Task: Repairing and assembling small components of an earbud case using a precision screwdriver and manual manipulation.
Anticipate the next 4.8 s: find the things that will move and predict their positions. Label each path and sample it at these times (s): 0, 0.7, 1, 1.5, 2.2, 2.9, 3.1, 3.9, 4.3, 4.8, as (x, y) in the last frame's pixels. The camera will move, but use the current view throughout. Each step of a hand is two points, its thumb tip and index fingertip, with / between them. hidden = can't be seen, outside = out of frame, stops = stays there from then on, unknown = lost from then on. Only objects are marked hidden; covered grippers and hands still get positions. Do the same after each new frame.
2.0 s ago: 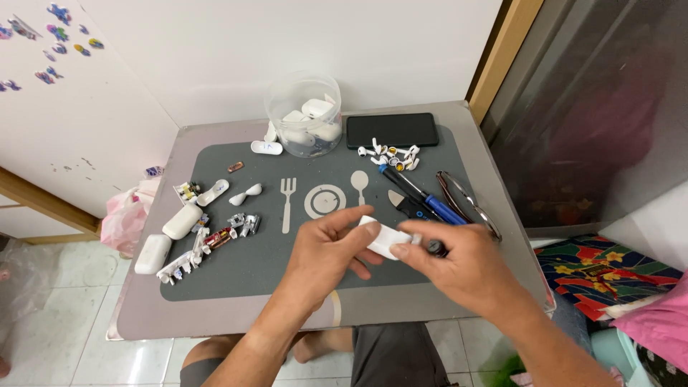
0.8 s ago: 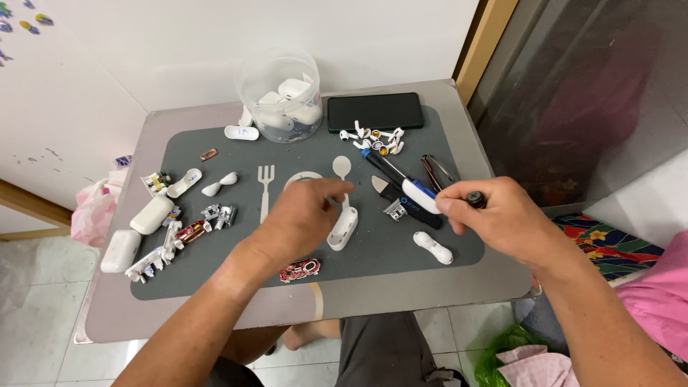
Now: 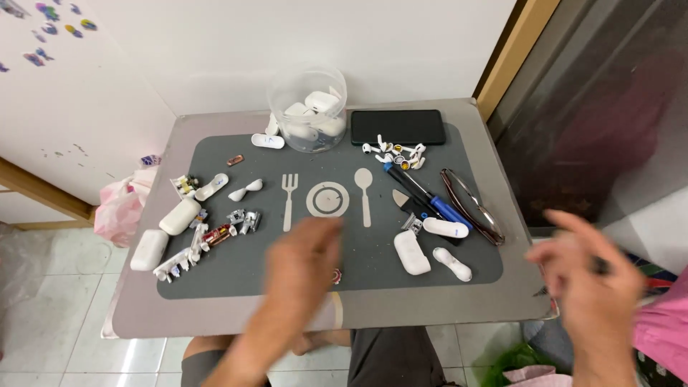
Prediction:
black precision screwdriver with silver rings: (523, 249) (552, 268) (554, 266) (518, 235) (626, 233) (541, 262) (522, 261) (530, 272) (431, 184) (315, 194)
black screwdriver with blue cap: (409, 184) (409, 184) (409, 184) (409, 184) (409, 184) (433, 199) (406, 179) (276, 228) (184, 263) (237, 193)
left hand: (334, 241)/(339, 221) (304, 164)/(304, 163) (308, 163)/(301, 170) (296, 194)/(291, 203) (364, 182)/(367, 187) (417, 192)/(414, 197) (417, 195)/(413, 195) (371, 173)/(398, 158) (192, 281)/(189, 268) (249, 207)/(242, 172)
right hand: (567, 234)/(555, 214) (573, 262)/(570, 245) (541, 265)/(558, 253) (520, 243)/(542, 219) (668, 228)/(639, 228) (570, 246)/(562, 264) (547, 245)/(534, 254) (561, 246)/(537, 258) (400, 191)/(396, 168) (292, 211)/(284, 190)

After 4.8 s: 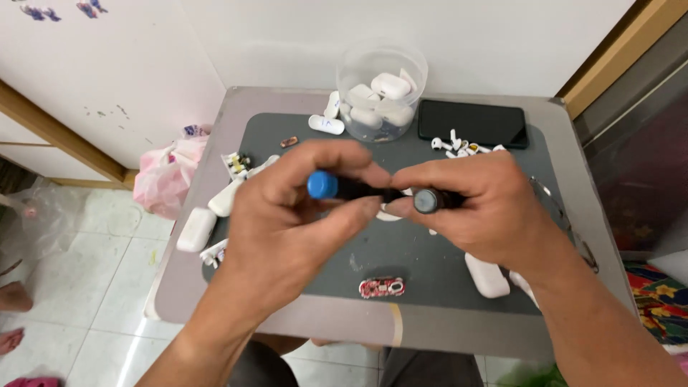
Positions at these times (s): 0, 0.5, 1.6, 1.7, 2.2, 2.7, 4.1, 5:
black precision screwdriver with silver rings: (435, 200) (534, 151) (506, 130) (507, 130) (555, 159) (494, 292) (485, 280) (482, 285)
black screwdriver with blue cap: (350, 188) (325, 216) (346, 214) (345, 215) (314, 241) (295, 311) (315, 331) (309, 329)
left hand: (369, 210)/(371, 164) (338, 226)/(333, 198) (357, 224)/(354, 200) (357, 225)/(355, 200) (323, 253)/(321, 228) (300, 329)/(299, 309) (325, 350)/(329, 338) (320, 348)/(320, 325)
right hand: (399, 215)/(396, 189) (587, 103)/(487, 120) (485, 128)/(487, 123) (485, 129)/(487, 124) (523, 156)/(529, 143) (492, 298)/(486, 280) (489, 283)/(497, 273) (488, 288)/(493, 276)

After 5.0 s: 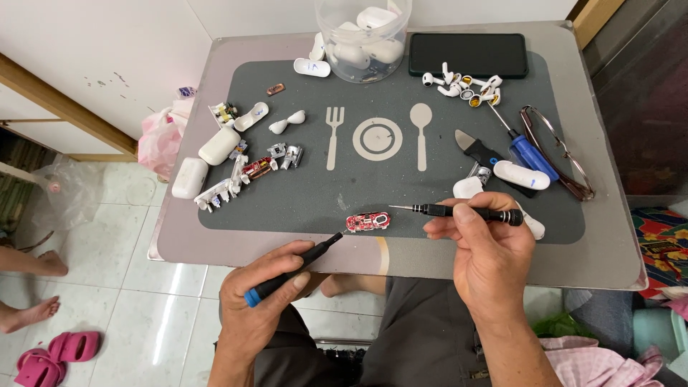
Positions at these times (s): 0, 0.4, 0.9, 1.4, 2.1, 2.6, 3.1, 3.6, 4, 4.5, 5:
black precision screwdriver with silver rings: (460, 212) (461, 211) (460, 211) (459, 212) (457, 213) (457, 207) (432, 219) (393, 223) stops
right hand: (465, 214)/(470, 202) (467, 213)/(471, 202) (464, 214)/(470, 201) (464, 214)/(469, 201) (455, 215)/(481, 174) (470, 208)/(474, 196) (425, 225)/(470, 172) (388, 224)/(401, 191) stops

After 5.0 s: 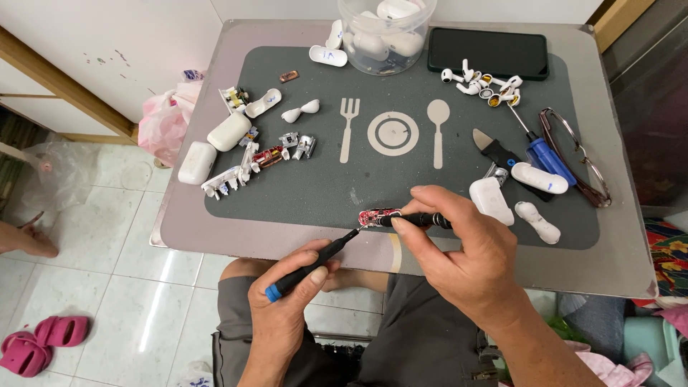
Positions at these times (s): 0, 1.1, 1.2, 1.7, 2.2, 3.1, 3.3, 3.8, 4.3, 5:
black precision screwdriver with silver rings: (412, 219) (405, 219) (405, 219) (408, 217) (408, 217) (440, 227) (426, 242) (410, 245) (409, 244) (418, 233)
black screwdriver with blue cap: (314, 262) (314, 263) (314, 263) (312, 262) (314, 262) (317, 266) (321, 272) (323, 278) (316, 277) (313, 264)
left hand: (323, 278)/(317, 258) (323, 278)/(317, 258) (323, 278)/(317, 258) (322, 277)/(317, 256) (324, 277)/(318, 258) (325, 282)/(321, 263) (330, 288)/(326, 272) (332, 294)/(329, 282) (322, 295)/(319, 274) (314, 277)/(311, 250)
right hand: (404, 221)/(421, 189) (396, 221)/(407, 188) (396, 219)/(408, 188) (400, 217)/(414, 183) (400, 219)/(415, 181) (440, 216)/(446, 182) (396, 243)/(390, 213) (381, 247)/(378, 232) (387, 246)/(379, 242) (393, 243)/(384, 244)

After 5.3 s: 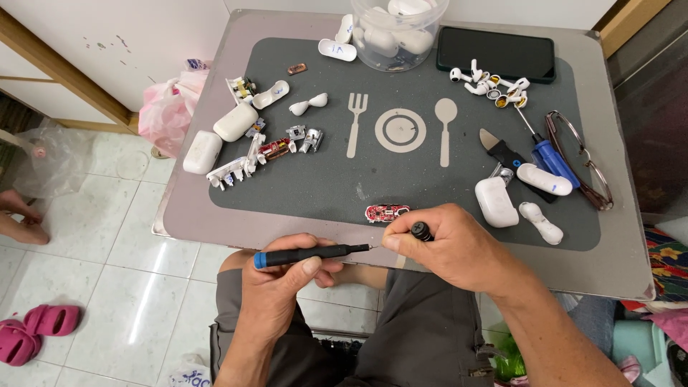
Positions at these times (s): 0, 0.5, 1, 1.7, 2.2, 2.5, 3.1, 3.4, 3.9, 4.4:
black precision screwdriver with silver rings: (420, 231) (423, 228) (424, 227) (476, 237) (543, 231) (531, 227) (540, 218) (485, 226) (450, 223) (435, 219)
black screwdriver with blue cap: (314, 254) (315, 252) (316, 252) (297, 244) (313, 239) (316, 240) (318, 241) (321, 243) (327, 248) (329, 252)
left hand: (316, 266)/(312, 238) (318, 264)/(314, 236) (318, 263)/(315, 237) (304, 257)/(303, 232) (325, 255)/(322, 225) (326, 253)/(324, 225) (327, 254)/(325, 226) (330, 258)/(330, 228) (331, 268)/(331, 238) (333, 270)/(336, 244)
right hand: (391, 243)/(387, 249) (392, 244)/(389, 250) (390, 242)/(387, 249) (467, 197)/(442, 201) (541, 197)/(579, 185) (514, 210)/(560, 163) (529, 211)/(579, 158) (472, 219)/(511, 168) (444, 219)/(468, 173) (430, 217)/(452, 171)

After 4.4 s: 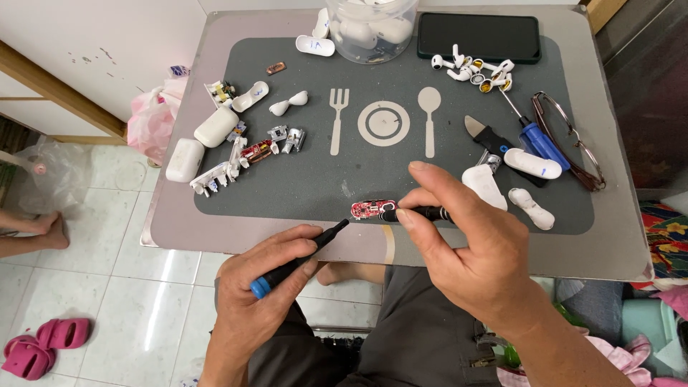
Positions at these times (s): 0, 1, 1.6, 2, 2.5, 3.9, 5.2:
black precision screwdriver with silver rings: (411, 214) (400, 209) (398, 211) (398, 210) (390, 210) hidden hidden
black screwdriver with blue cap: (302, 256) (307, 259) (309, 258) (308, 258) (307, 257) (292, 191) (292, 191)
left hand: (317, 272)/(317, 245) (320, 273)/(322, 251) (322, 273)/(325, 250) (323, 273)/(324, 249) (320, 272)/(322, 249) (367, 221)/(365, 204) (361, 228)/(363, 206)
right hand: (408, 212)/(422, 165) (390, 210)/(400, 162) (388, 211)/(395, 165) (389, 210)/(395, 164) (382, 211)/(381, 167) (369, 222)/(339, 180) (346, 227)/(314, 197)

